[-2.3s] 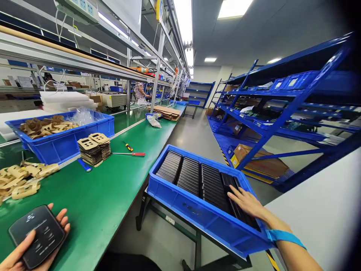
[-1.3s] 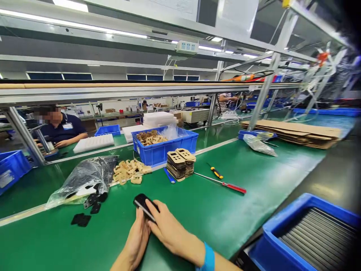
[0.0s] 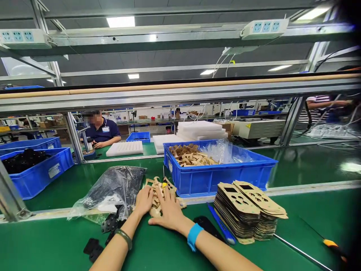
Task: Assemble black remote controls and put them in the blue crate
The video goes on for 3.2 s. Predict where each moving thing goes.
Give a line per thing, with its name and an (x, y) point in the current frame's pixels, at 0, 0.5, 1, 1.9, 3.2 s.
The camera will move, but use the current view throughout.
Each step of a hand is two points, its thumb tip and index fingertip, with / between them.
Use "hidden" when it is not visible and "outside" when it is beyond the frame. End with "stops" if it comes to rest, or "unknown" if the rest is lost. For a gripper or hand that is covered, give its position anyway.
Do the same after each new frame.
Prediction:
bunch of tan paper scraps: (157, 197) (151, 191) (171, 146) hidden hidden
left hand: (155, 189)/(154, 185) (141, 191)/(141, 186) (147, 190)/(142, 183) (151, 192)/(142, 183) (151, 193)/(142, 183)
right hand: (150, 224)/(157, 186) (145, 204)/(146, 194) (165, 149)/(166, 144) (145, 183)/(146, 178) (163, 192)/(163, 186)

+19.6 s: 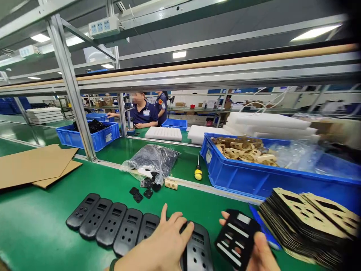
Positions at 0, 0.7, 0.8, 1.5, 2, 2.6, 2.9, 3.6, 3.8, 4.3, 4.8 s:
black faceplate with white tape strips: hidden (240, 255) (247, 250) (224, 238) (232, 241) stops
black remote shell: (199, 248) (198, 240) (196, 240) (197, 254) stops
black rubber button pad: hidden hidden hidden hidden (146, 194) (167, 239) (171, 245) (170, 246) stops
black rubber button pad: hidden hidden hidden hidden hidden (142, 196) (142, 196) (142, 196) (141, 195) (148, 191) (152, 234)
left hand: outside/(198, 221) (192, 234)/(188, 209) (196, 242)/(183, 208) outside/(194, 238) (151, 198)/(153, 196) (165, 245)/(180, 234) (171, 257)/(183, 246) (170, 240)/(167, 228) (143, 197)/(146, 192) (144, 188)/(148, 187) (148, 225)/(152, 220)

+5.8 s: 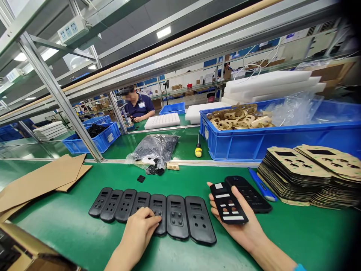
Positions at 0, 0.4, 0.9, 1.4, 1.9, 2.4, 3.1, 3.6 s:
black rubber button pad: (141, 178) (141, 178) (141, 178) (141, 178) (139, 177) (167, 202) (205, 218) (205, 222)
left hand: (156, 221)/(162, 221) (154, 226)/(159, 229) (159, 231)/(163, 236) outside (146, 175)/(144, 173) (167, 199)/(170, 197) (204, 225)/(208, 214) (202, 227)/(209, 219)

